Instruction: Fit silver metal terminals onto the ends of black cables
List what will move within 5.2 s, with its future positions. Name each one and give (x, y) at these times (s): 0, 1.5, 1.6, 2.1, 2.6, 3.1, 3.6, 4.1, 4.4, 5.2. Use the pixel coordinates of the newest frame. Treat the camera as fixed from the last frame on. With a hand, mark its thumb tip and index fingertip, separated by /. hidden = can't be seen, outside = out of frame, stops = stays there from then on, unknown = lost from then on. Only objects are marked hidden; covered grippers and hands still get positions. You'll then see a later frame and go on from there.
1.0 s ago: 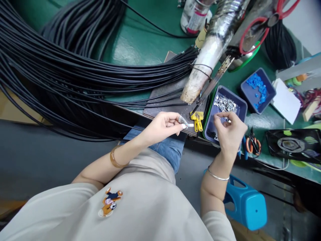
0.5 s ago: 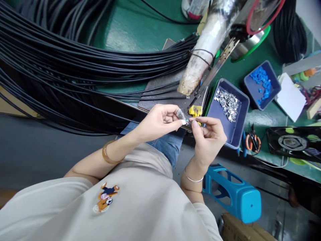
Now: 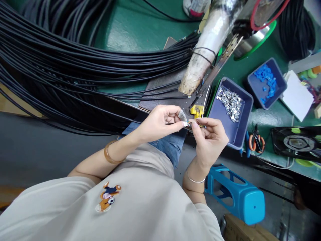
black cable: (125, 118) (130, 106) (130, 106) (130, 104) (129, 105) (128, 105) (130, 104) (129, 105) (128, 106) (132, 103)
silver metal terminal: (190, 123) (190, 113) (191, 112) (191, 111) (190, 111) (189, 112) (189, 112) (186, 116) (186, 116) (190, 112)
left hand: (187, 125)/(181, 126) (187, 114)/(182, 118) (186, 113)/(184, 117) (185, 113)/(183, 115) (183, 115)/(182, 118) (184, 116)/(181, 118) (183, 114)/(180, 118) (181, 119)/(180, 118) (182, 118)/(180, 118) (183, 115)/(182, 120)
right hand: (192, 122)/(196, 121) (192, 120)/(194, 123) (192, 119)/(194, 122) (192, 118)/(194, 121) (192, 119)/(194, 122) (191, 119)/(192, 121) (191, 119)/(191, 122) (188, 123)/(188, 123) (188, 123)/(188, 123) (189, 118)/(190, 117)

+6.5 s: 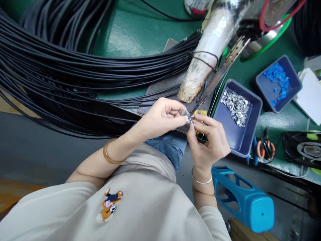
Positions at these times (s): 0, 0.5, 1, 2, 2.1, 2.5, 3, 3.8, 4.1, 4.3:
black cable: (127, 112) (127, 113) (126, 113) (125, 113) (125, 112) (126, 112) (124, 123) (116, 121) (121, 122) (122, 122)
silver metal terminal: (191, 118) (190, 120) (190, 119) (189, 119) (189, 119) (189, 120) (188, 124) (187, 133) (190, 132) (193, 131)
left hand: (185, 120)/(182, 125) (184, 123)/(181, 128) (184, 121)/(181, 126) (184, 122)/(183, 126) (185, 121)/(185, 125) (185, 122)/(183, 126) (179, 128)/(179, 128) (183, 134)/(176, 139) (183, 132)/(185, 135) (183, 131)/(178, 139)
right hand: (191, 126)/(191, 127) (190, 128)/(190, 132) (189, 126)/(190, 128) (191, 126)/(189, 126) (191, 125)/(189, 125) (189, 127)/(190, 129) (194, 129)/(195, 131) (193, 129)/(195, 133) (197, 127)/(199, 131) (211, 135)/(212, 134)

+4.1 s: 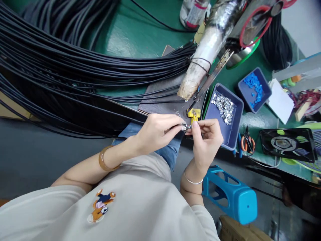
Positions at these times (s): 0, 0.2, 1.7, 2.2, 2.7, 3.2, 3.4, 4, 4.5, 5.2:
silver metal terminal: (188, 126) (190, 125) (185, 116) (187, 113) (187, 113) (187, 116) (186, 119) (184, 123) (185, 119) (187, 115)
left hand: (182, 126)/(183, 129) (181, 125)/(177, 133) (181, 118)/(177, 123) (182, 114)/(180, 119) (182, 114)/(180, 119) (181, 120)/(180, 122) (181, 122)/(177, 126) (180, 125)/(180, 127) (181, 121)/(179, 125) (183, 117)/(181, 120)
right hand: (194, 121)/(196, 126) (206, 128)/(207, 126) (185, 125)/(185, 125) (188, 120)/(188, 120) (187, 121)/(188, 121) (198, 123)/(200, 122) (189, 126)/(189, 118) (185, 124)/(184, 125) (210, 130)/(218, 125) (187, 124)/(189, 125)

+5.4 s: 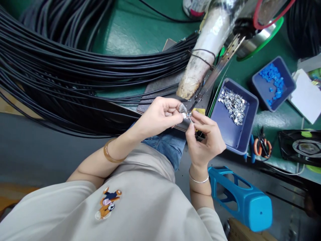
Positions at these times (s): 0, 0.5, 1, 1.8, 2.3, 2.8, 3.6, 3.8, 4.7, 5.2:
black cable: (125, 114) (125, 113) (125, 113) (123, 114) (122, 118) (125, 115) (125, 113) (124, 115) (108, 123) (109, 139)
silver metal terminal: (189, 115) (189, 115) (189, 115) (190, 120) (190, 123) (190, 117) (189, 116) (189, 119) (177, 130) (180, 143)
left hand: (183, 118)/(182, 121) (181, 120)/(182, 121) (180, 119)/(181, 121) (181, 124)/(180, 127) (184, 126)/(183, 128) (185, 117)/(182, 124) (186, 117)/(184, 122) (184, 121)/(182, 126) (172, 129)/(170, 131) (173, 143)/(177, 144)
right hand: (189, 124)/(190, 126) (189, 125)/(190, 127) (189, 124)/(190, 125) (194, 125)/(194, 124) (192, 125)/(193, 127) (190, 125)/(191, 126) (189, 125)/(191, 126) (190, 127)/(192, 129) (230, 201)/(217, 193) unknown

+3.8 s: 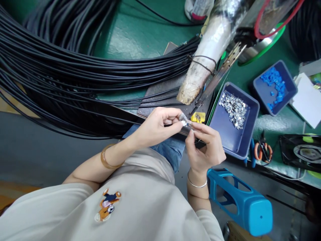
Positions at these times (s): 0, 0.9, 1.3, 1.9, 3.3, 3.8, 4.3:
black cable: (124, 119) (108, 127) (109, 143) (105, 129) (122, 123) stops
silver metal terminal: (189, 124) (177, 134) (180, 147) (183, 161) (189, 133) (195, 134) (186, 138)
thin solder wire: hidden (235, 133) hidden hidden (228, 89) (220, 96) (228, 87)
left hand: (184, 125)/(182, 131) (172, 133)/(169, 135) (173, 147)/(176, 147) (178, 159)/(178, 162) (184, 135)/(179, 137) (181, 133)/(175, 140) (183, 141)/(176, 144)
right hand: (190, 131)/(192, 134) (229, 211)/(217, 201) unknown

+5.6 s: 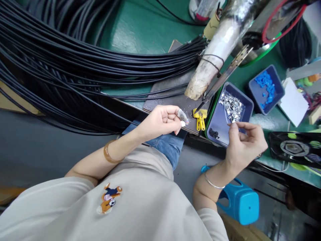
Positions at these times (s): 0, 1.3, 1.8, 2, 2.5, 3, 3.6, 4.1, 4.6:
black cable: (123, 118) (126, 119) (123, 119) (125, 118) (130, 118) stops
silver metal terminal: (231, 124) (198, 125) (200, 125) (205, 126) (202, 127) (199, 128) (191, 129) (190, 129) (189, 130)
thin solder wire: (226, 107) (229, 85) (225, 90) (225, 90) (225, 92) (228, 88) (230, 89) stops
left hand: (185, 127)/(183, 125) (188, 127)/(180, 130) (185, 128)/(179, 129) (183, 133)/(180, 137) (184, 132)/(186, 134) (184, 132)/(185, 134) (185, 130)/(179, 137) stops
right hand: (232, 123)/(233, 126) (201, 123)/(197, 126) (202, 125)/(200, 126) (206, 126)/(206, 126) (203, 129)/(207, 127) (200, 129)/(203, 128) (197, 129)/(198, 127) (194, 129)/(196, 126) (192, 130)/(194, 127)

